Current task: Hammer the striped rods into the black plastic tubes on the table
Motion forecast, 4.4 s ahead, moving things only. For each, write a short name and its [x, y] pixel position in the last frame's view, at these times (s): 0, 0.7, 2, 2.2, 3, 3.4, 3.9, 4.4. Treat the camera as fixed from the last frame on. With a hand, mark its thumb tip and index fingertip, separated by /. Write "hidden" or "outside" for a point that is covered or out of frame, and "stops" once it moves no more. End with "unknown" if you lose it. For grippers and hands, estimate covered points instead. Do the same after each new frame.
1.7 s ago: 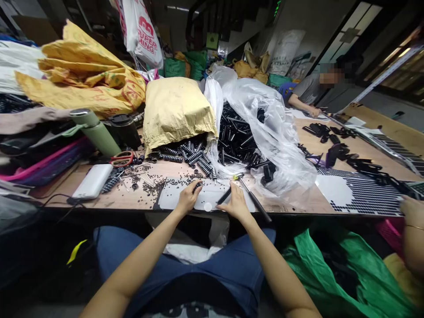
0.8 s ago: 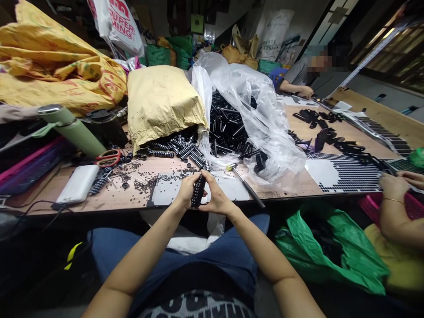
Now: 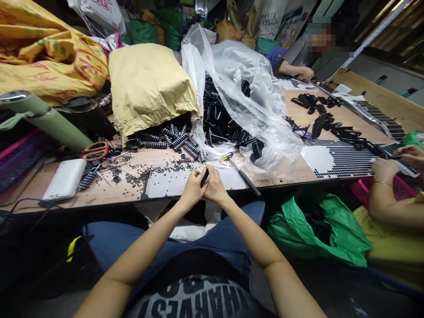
small hammer with yellow head and black handle: [241, 174] [221, 182] [235, 167] [236, 168] [238, 173] stops
black and white striped rod: hidden hidden hidden hidden [188, 165] [184, 174] [181, 175] [183, 179]
black plastic tube: hidden hidden hidden hidden [197, 167] [203, 175] [219, 181] [206, 180]
left hand: [206, 179]/[206, 167] [195, 180]/[203, 174] [164, 145]/[163, 144] [167, 146]/[165, 145] [202, 167]/[196, 169] [187, 160]/[191, 160] [183, 177]/[181, 172] [183, 162]/[188, 160]
right hand: [198, 189]/[204, 164] [231, 192]/[230, 196] [236, 171]/[239, 171] [223, 154]/[224, 152] [199, 173]/[198, 150] [201, 188]/[204, 155] [213, 190]/[223, 167] [205, 195]/[209, 162]

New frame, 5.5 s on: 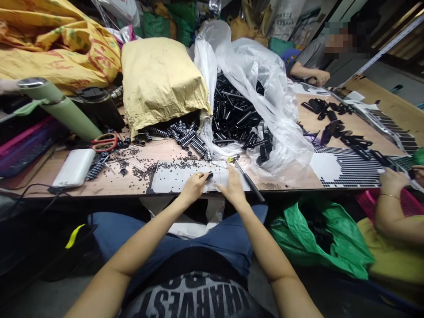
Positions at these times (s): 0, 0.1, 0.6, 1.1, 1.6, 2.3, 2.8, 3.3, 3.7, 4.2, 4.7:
small hammer with yellow head and black handle: [245, 178] [243, 173] [227, 178] [216, 176] [237, 166] [245, 178] [245, 178] [245, 178] [245, 178] [245, 178] [239, 173]
black and white striped rod: hidden hidden hidden hidden hidden [191, 166] [186, 168] [192, 178] [195, 180] [206, 175] [206, 175]
black plastic tube: hidden hidden hidden hidden hidden [200, 161] [208, 169] [197, 178] [199, 179] [209, 172] [209, 174]
left hand: [204, 180]/[209, 173] [201, 180]/[207, 174] [206, 185]/[208, 172] [205, 181]/[208, 174] [189, 135]/[191, 131] [202, 154]/[198, 157] [190, 153]/[194, 153] [193, 158]/[198, 161] [201, 161]/[202, 165] [210, 174]/[211, 166] [199, 178]/[208, 172]
right hand: [219, 183]/[227, 168] [238, 178]/[245, 173] [231, 193]/[229, 198] [223, 188]/[223, 192] [235, 163]/[237, 161] [206, 162]/[196, 160] [199, 187]/[208, 148] [188, 196]/[198, 156] [194, 197]/[200, 158] [202, 188]/[209, 164] [244, 182]/[244, 184]

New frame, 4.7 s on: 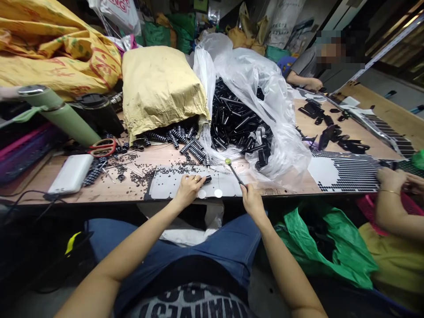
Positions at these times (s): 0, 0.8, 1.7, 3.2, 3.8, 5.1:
small hammer with yellow head and black handle: [237, 178] [212, 183] hidden [242, 185] stops
black plastic tube: hidden hidden hidden [218, 187] [217, 190] [204, 185]
left hand: [197, 184]/[206, 177] [206, 185]/[209, 177] [192, 146]/[190, 145] [194, 180]/[195, 172] [199, 170]/[198, 164] [208, 176]/[209, 174]
right hand: [242, 187]/[243, 189] [220, 194]/[219, 198] [224, 144]/[222, 144] [210, 200]/[222, 171] [208, 206]/[221, 175] [197, 199]/[205, 170]

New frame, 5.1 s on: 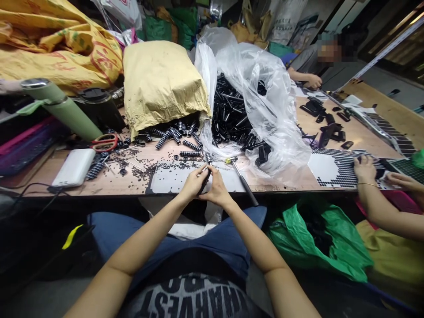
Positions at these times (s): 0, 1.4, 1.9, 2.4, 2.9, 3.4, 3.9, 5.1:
small hammer with yellow head and black handle: [242, 180] [202, 190] [246, 171] [246, 174] [246, 179] [246, 179] [246, 179] [224, 181]
black and white striped rod: hidden hidden hidden [175, 141] [195, 159] [197, 170] [199, 181] [205, 175]
black plastic tube: hidden hidden hidden hidden [205, 157] [210, 173] [203, 180] [208, 175]
left hand: [210, 171]/[210, 169] [210, 189]/[210, 173] [181, 151]/[178, 144] [178, 143]/[177, 139] [208, 161]/[202, 161] [200, 159]/[204, 158] [203, 161]/[206, 167] [206, 184]/[209, 173]
right hand: [198, 194]/[206, 165] [209, 199]/[210, 202] [247, 177]/[250, 180] [216, 145]/[219, 145] [207, 171]/[205, 164] [203, 191]/[212, 155] [196, 202]/[205, 161] [228, 193]/[226, 197]

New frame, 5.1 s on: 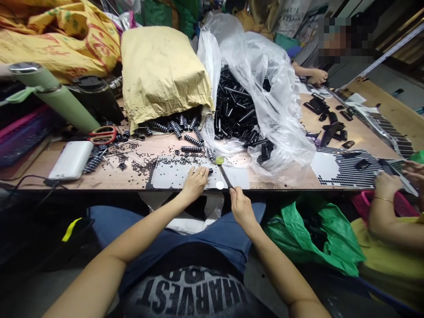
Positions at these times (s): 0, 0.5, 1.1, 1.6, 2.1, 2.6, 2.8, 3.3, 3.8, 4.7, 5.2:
small hammer with yellow head and black handle: [226, 178] [222, 172] [236, 175] [247, 178] [247, 178] [247, 178] [247, 178] [247, 178] [240, 171] [210, 178] [243, 170]
black and white striped rod: hidden hidden [200, 145] [198, 154] [199, 169] [205, 176] [207, 181] [211, 176] [207, 172] hidden hidden
black plastic tube: hidden hidden hidden [209, 153] [216, 168] [210, 175] [212, 181] [214, 175] [210, 171] hidden hidden
left hand: [207, 180]/[210, 169] [208, 179]/[211, 175] [204, 149]/[203, 146] [207, 153]/[201, 155] [205, 156]/[207, 156] [211, 161]/[213, 164] [215, 163]/[215, 167] [208, 179]/[212, 170] [199, 176]/[208, 170] [210, 179]/[212, 168] [194, 139]/[186, 136]
right hand: [230, 190]/[228, 194] [228, 184]/[228, 187] [225, 145]/[223, 145] [215, 160]/[217, 158] [206, 186]/[217, 151] [202, 199]/[215, 158] [205, 197]/[217, 161] [217, 183]/[226, 168] [242, 181]/[242, 184] [216, 188]/[216, 191] [247, 174]/[250, 176]

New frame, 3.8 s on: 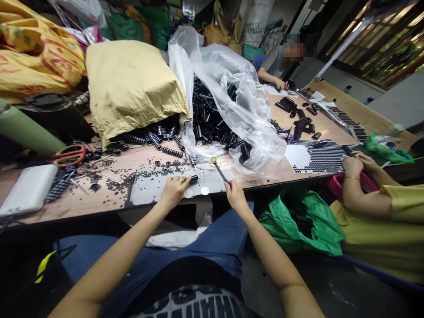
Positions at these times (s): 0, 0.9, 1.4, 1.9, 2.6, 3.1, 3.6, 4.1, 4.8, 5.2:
small hammer with yellow head and black handle: [222, 175] [191, 186] [225, 173] [227, 176] [230, 179] stops
black and white striped rod: hidden hidden hidden [173, 148] [173, 167] [180, 180] [173, 177] [174, 175] [185, 188] [192, 183]
black plastic tube: hidden hidden hidden hidden [188, 171] [201, 166] [208, 181] [199, 183] [189, 186] [195, 180]
left hand: [183, 186]/[191, 179] [194, 187]/[195, 176] [173, 149]/[165, 148] [177, 150]/[174, 144] [184, 166]/[179, 171] [184, 182]/[182, 173] [177, 178]/[175, 174] [174, 163]/[179, 161] [190, 169]/[192, 174] [196, 182]/[196, 173]
right hand: [225, 185]/[227, 187] [199, 196]/[200, 199] [230, 176]/[233, 178] [208, 132]/[208, 140] [196, 174]/[199, 178] [191, 174]/[202, 162] [200, 192]/[211, 169] [193, 202]/[201, 166] [186, 203]/[187, 167] [189, 196]/[192, 170]

